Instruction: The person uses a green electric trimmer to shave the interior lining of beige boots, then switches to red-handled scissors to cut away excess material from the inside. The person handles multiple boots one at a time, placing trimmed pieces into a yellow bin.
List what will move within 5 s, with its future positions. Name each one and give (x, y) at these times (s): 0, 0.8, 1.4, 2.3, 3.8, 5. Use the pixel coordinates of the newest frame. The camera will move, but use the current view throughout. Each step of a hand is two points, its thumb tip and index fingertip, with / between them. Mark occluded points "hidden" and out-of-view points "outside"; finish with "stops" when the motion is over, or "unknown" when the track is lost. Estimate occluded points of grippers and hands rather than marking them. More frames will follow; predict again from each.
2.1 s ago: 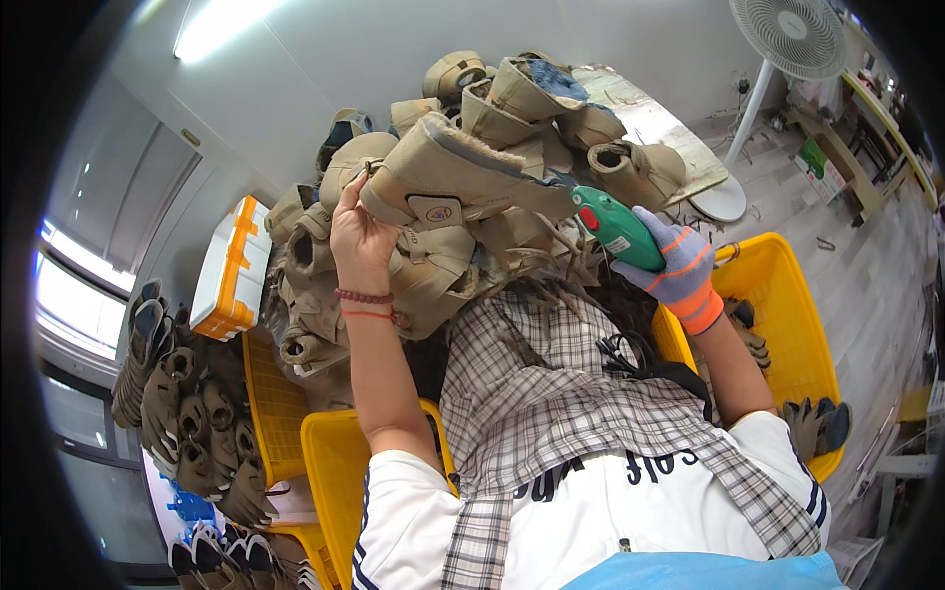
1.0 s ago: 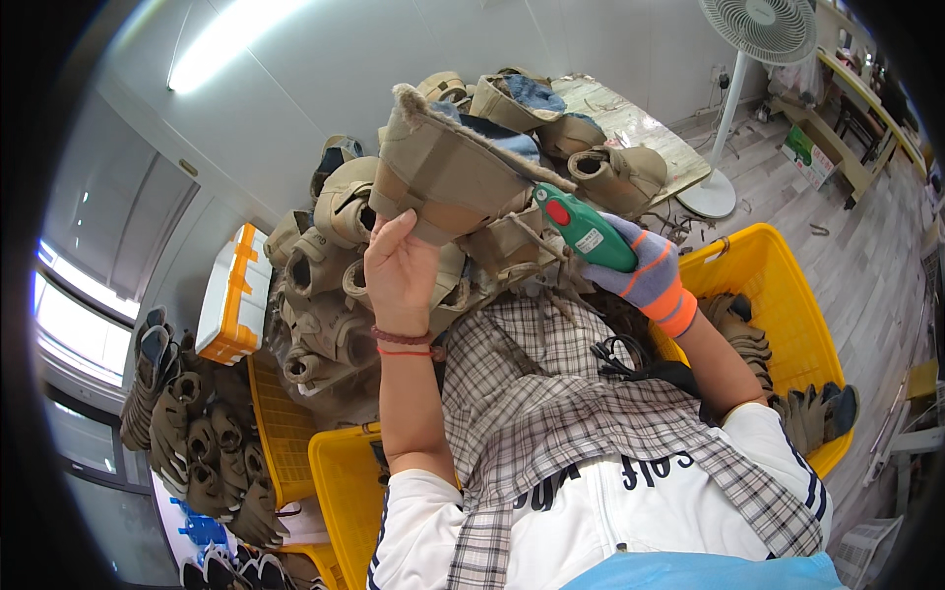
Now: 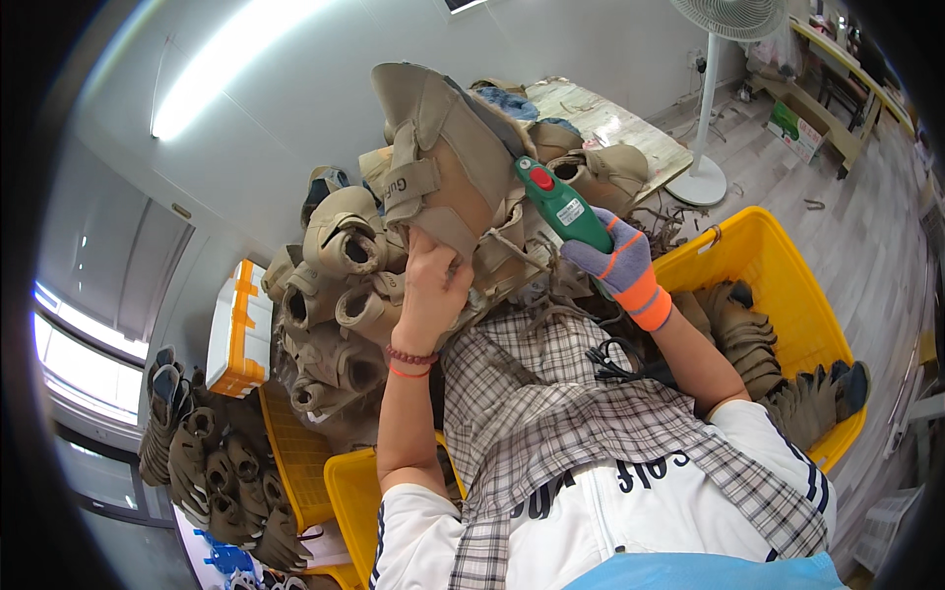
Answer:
green electric trimmer: (563, 205) (613, 180) (628, 206) (552, 226) (514, 240) (527, 210)
beige boot upper: (443, 162) (483, 197) (481, 216) stops
beige boot upper: (448, 155) (448, 155) (448, 155) (387, 186) (399, 209) (425, 212)
left hand: (462, 265)/(461, 254) (456, 308)/(459, 302) (418, 176)/(428, 186) (304, 216)/(319, 198) (378, 270)/(372, 240) (445, 327)/(450, 316)
right hand: (565, 249)/(571, 213) (612, 208)/(610, 205) (628, 229)/(630, 226) (562, 260)/(574, 205) (523, 286)/(526, 237) (533, 241)/(534, 225)

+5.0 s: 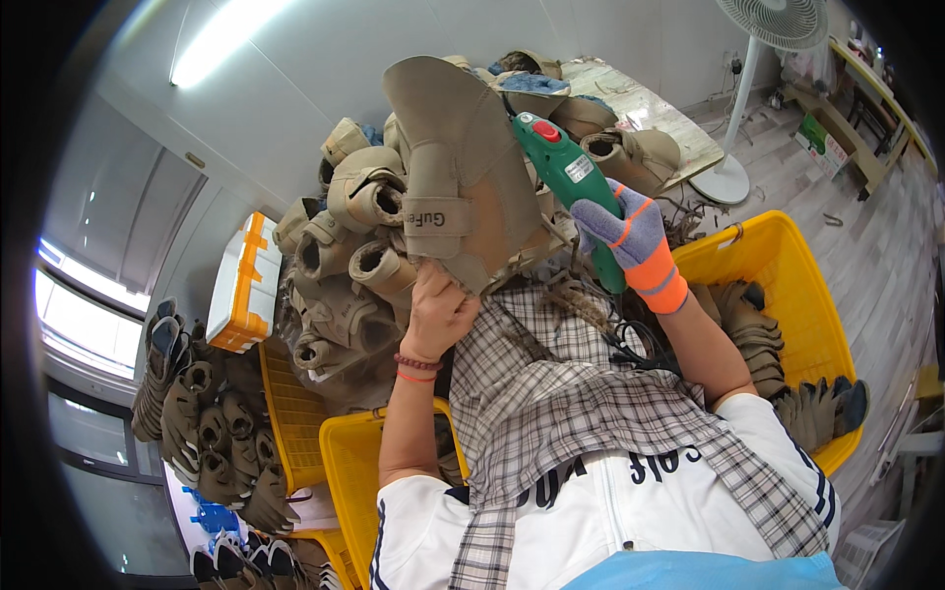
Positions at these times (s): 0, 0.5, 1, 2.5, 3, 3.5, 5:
green electric trimmer: (569, 177) (555, 164) (605, 169) (620, 227) (636, 211) (628, 179) (576, 203)
beige boot upper: (458, 170) (440, 173) (346, 91) (364, 138) stops
beige boot upper: (532, 93) (532, 93) (532, 93) (532, 93) (523, 78) (497, 102) (465, 144)
left hand: (465, 291)/(473, 279) (456, 287)/(462, 277) (365, 141)/(358, 134) (480, 130)/(473, 134) (486, 89)/(490, 92) (402, 120)/(420, 109) (453, 209)/(448, 173)
right hand: (573, 209)/(572, 194) (567, 188)/(562, 189) (612, 189)/(608, 190) (620, 247)/(624, 237) (635, 229)/(640, 219) (630, 213)/(654, 165) (577, 248)/(592, 195)

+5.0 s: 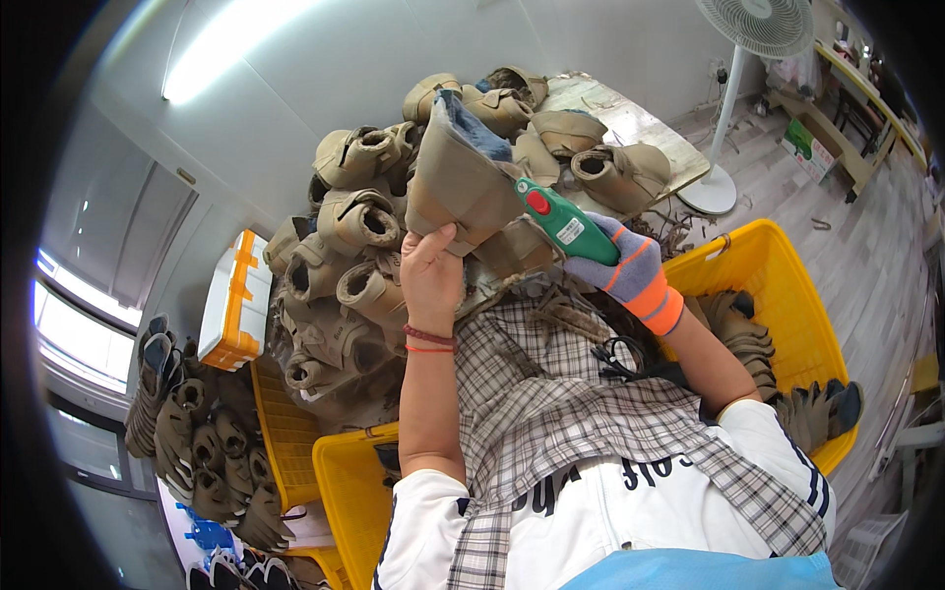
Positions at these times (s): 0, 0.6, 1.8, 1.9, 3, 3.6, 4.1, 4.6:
green electric trimmer: (565, 223) (562, 213) (561, 188) (562, 191) (685, 144) (639, 112) (645, 140) (645, 140)
beige boot upper: (461, 174) (449, 164) (461, 210) (459, 208) (469, 339) (451, 369) (459, 360) (479, 397)
beige boot upper: (622, 174) (622, 174) (622, 174) (622, 174) (622, 174) (622, 174) (622, 174) (615, 110)
left hand: (444, 230)/(439, 195) (479, 256)/(476, 249) (484, 315)/(486, 303) (484, 314)/(485, 301) (381, 407)/(393, 384) (385, 434)/(395, 416) (396, 432)/(402, 424) (411, 426)/(423, 426)
right hand: (567, 267)/(582, 213) (565, 255)/(574, 219) (563, 233)/(563, 223) (562, 237)/(562, 225) (674, 149)/(683, 157) (649, 134)/(661, 127) (641, 161)/(657, 159) (621, 56)/(613, 51)

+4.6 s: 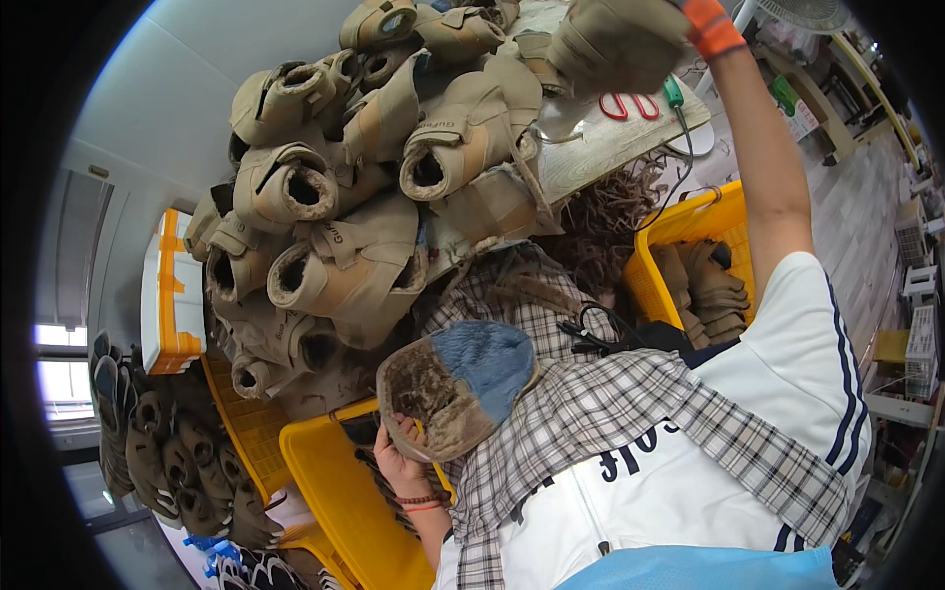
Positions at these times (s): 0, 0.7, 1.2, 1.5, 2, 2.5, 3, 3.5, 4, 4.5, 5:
red-handled scissors: (626, 100) (626, 100) (626, 100) (626, 100) (626, 100) (630, 87) (665, 133) (479, 360) (460, 365) (453, 365) (463, 357)
beige boot upper: (455, 389) (464, 386) (458, 387) (456, 384) (458, 384) (469, 399) (470, 399) (465, 402) stops
beige boot upper: (620, 41) (471, 36) stops
left hand: (379, 419)/(393, 419) (402, 415)/(412, 413) (401, 420)/(412, 417) (401, 420)/(411, 415) (392, 421)/(402, 419) (394, 443)/(408, 424) (414, 453)/(421, 431) stops
right hand: outside (505, 98)/(510, 93) (504, 271)/(505, 268) (572, 247)/(572, 223) (611, 142)/(610, 132) (631, 100)/(639, 95) (667, 121)/(666, 129) (504, 355)/(487, 337) (478, 347)/(471, 336) (473, 346)/(465, 335) (482, 360)/(473, 340)

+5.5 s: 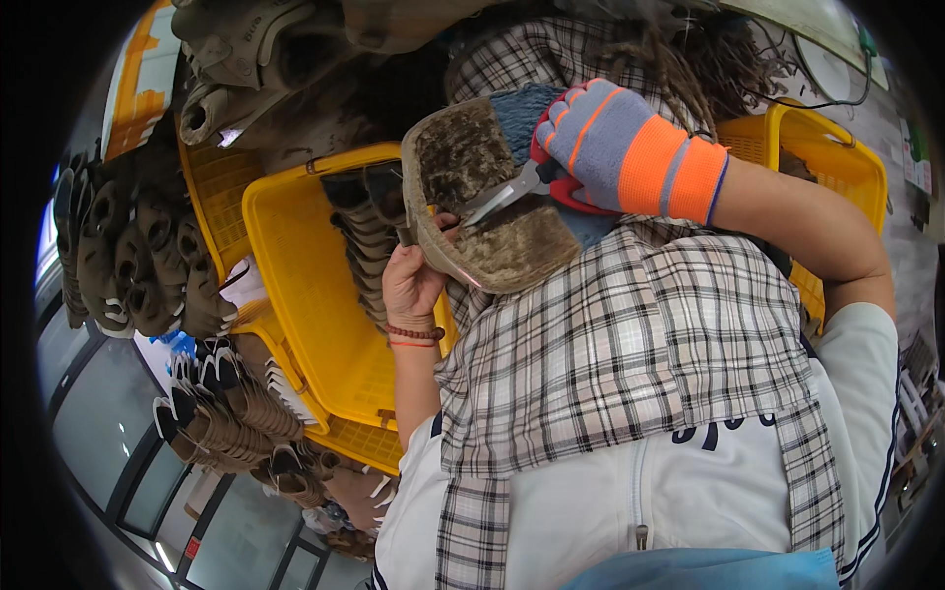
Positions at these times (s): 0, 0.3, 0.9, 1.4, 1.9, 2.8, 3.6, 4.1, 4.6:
red-handled scissors: (532, 177) (525, 183) outside outside (697, 3) (466, 8) (442, 26) (515, 8) (521, 75)
beige boot upper: (499, 192) (501, 192) (513, 170) stops
beige boot upper: (413, 19) (413, 19) (413, 19) (413, 19) hidden (443, 115) (454, 124) (436, 115) (443, 133)
left hand: (412, 248)/(433, 215) (415, 247)/(437, 217) (410, 227)/(423, 195) outside unknown
right hand: (575, 176)/(563, 147) (569, 179)/(565, 153) outside (625, 11)/outside (644, 40)/(674, 5) (539, 2)/outside outside (563, 49)/(555, 4) (567, 90)/(560, 36)

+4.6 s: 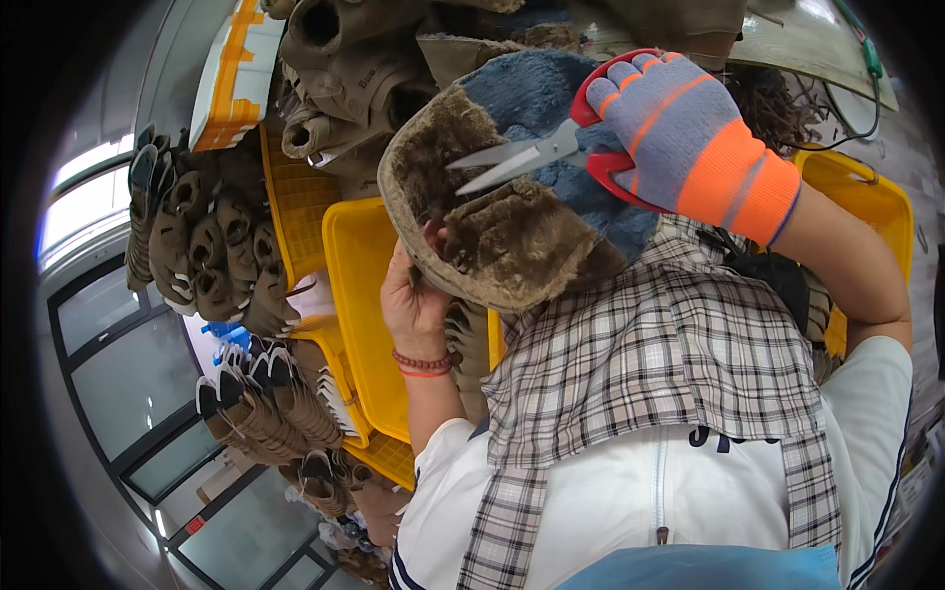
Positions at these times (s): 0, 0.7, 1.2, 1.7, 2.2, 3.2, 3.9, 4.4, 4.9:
red-handled scissors: (567, 140) (575, 132) (603, 143) (589, 154) (603, 193) (588, 90) (551, 170) (557, 208) (624, 146)
beige boot upper: (565, 216) (565, 216) (565, 216) (558, 266) (557, 273) hidden hidden hidden hidden
beige boot upper: (512, 180) (514, 180) (608, 144) (607, 183) (603, 194) (666, 247) stops
beige boot upper: (480, 50) (480, 50) (480, 50) (480, 50) (473, 60) (471, 223) (513, 218) (517, 211) (533, 216)
left hand: (402, 252)/(413, 220) (401, 248)/(412, 218) (407, 211)/(421, 190) (494, 226)/(526, 198) (462, 117)/(475, 103) (401, 248)/(427, 222) (424, 261)/(440, 238) (426, 254)/(446, 230) (426, 248)/(445, 222)
right hand: (605, 150)/(599, 107) (609, 144)/(603, 100) (582, 191)/(587, 143) (576, 206)/(575, 186) (593, 223)/(603, 205) (615, 108)/(604, 75) (581, 172)/(592, 141) (599, 178)/(592, 161) (637, 204)/(640, 137)

